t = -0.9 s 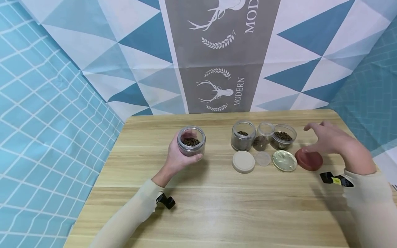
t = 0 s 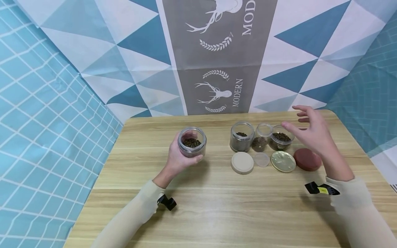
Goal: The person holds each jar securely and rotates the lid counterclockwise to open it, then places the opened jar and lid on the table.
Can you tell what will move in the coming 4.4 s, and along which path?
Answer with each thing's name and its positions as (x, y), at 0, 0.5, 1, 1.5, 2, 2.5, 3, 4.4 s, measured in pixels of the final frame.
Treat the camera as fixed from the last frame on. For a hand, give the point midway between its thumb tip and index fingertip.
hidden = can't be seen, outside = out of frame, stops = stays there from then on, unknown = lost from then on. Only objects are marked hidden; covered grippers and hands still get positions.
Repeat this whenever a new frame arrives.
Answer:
open clear jar of coffee beans: (192, 143) (197, 141) (201, 138) (204, 135) (210, 132) (217, 132) (218, 133) (217, 123)
left hand: (194, 144) (199, 143) (202, 141) (205, 137) (211, 135) (215, 135) (218, 138) (216, 124)
right hand: (287, 114) (267, 121) (249, 121) (233, 121) (218, 123) (207, 131) (208, 133) (209, 120)

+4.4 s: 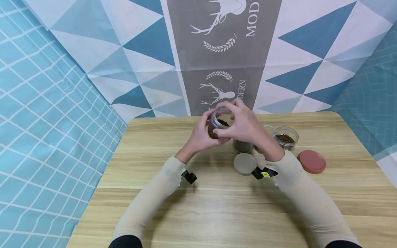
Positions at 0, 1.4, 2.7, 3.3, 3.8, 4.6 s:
open clear jar of coffee beans: (220, 124) (269, 108) (315, 113) (313, 120) (310, 125) (308, 130)
left hand: (219, 124) (195, 124) (176, 129) (177, 130) stops
right hand: (212, 120) (263, 101) (314, 103) (314, 109) (309, 116) (306, 120)

